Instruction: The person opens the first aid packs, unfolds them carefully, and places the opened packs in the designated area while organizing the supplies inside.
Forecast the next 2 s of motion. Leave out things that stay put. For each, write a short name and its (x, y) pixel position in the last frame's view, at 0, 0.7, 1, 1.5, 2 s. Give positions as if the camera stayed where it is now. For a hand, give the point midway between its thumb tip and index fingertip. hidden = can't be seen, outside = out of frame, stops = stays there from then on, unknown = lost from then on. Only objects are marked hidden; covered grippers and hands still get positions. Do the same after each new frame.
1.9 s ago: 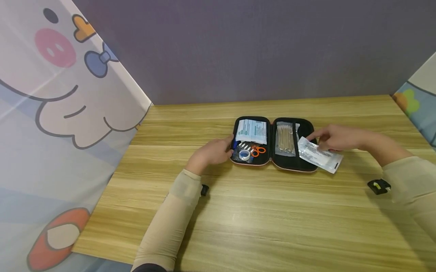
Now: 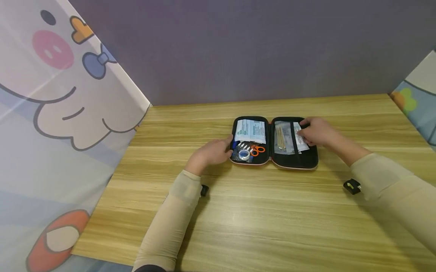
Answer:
right hand: (302, 129) (299, 131) (298, 129) (299, 133) (292, 129)

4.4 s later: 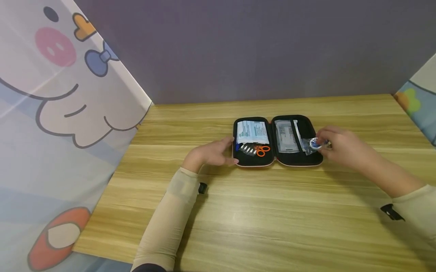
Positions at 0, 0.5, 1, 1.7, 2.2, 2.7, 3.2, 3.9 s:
tape roll in clear wrapper: (316, 143) (314, 148) (310, 151) (308, 152) (305, 154) (293, 154) stops
right hand: (324, 148) (320, 155) (316, 159) (314, 159) (310, 155) (307, 150) (305, 147) (301, 137)

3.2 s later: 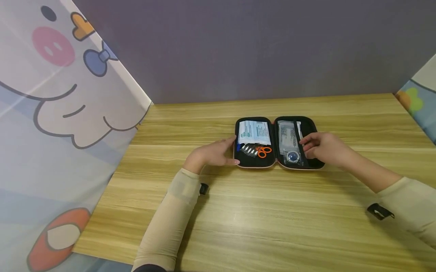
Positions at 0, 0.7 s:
right hand: (307, 150) (304, 140)

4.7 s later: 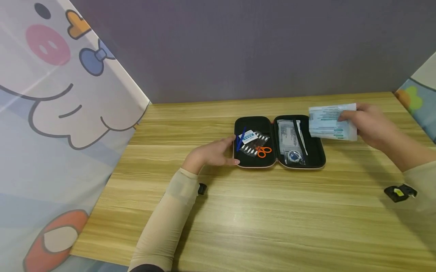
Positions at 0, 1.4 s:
white packets with teal print: (332, 122) (317, 141)
right hand: (344, 109) (316, 127)

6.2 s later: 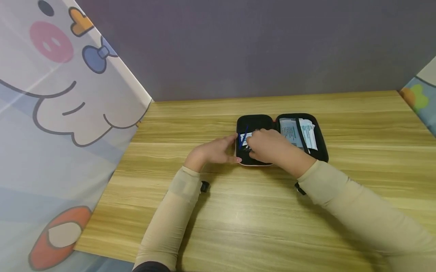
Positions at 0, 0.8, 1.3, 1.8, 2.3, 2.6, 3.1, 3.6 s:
clear bag of safety pins: (249, 146) (258, 123) (263, 122) (269, 147) (271, 154) (261, 131) (258, 131) (259, 139)
small orange-handled scissors: (264, 147) (264, 147) (264, 147) (264, 147) (262, 144) (258, 126) (256, 134) (256, 134)
small white and blue wipe sachet: (246, 139) (247, 123) (252, 119) stops
right hand: (252, 152) (254, 117) (267, 109) (265, 137) (268, 146) (261, 124) (260, 123) (263, 136)

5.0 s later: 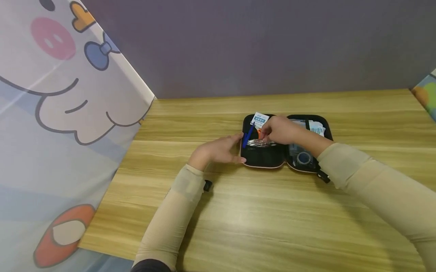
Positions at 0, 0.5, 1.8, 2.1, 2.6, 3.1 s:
clear bag of safety pins: (262, 143) (262, 153) stops
right hand: (263, 141) (264, 146) (273, 146) (275, 144) (271, 140) (269, 122)

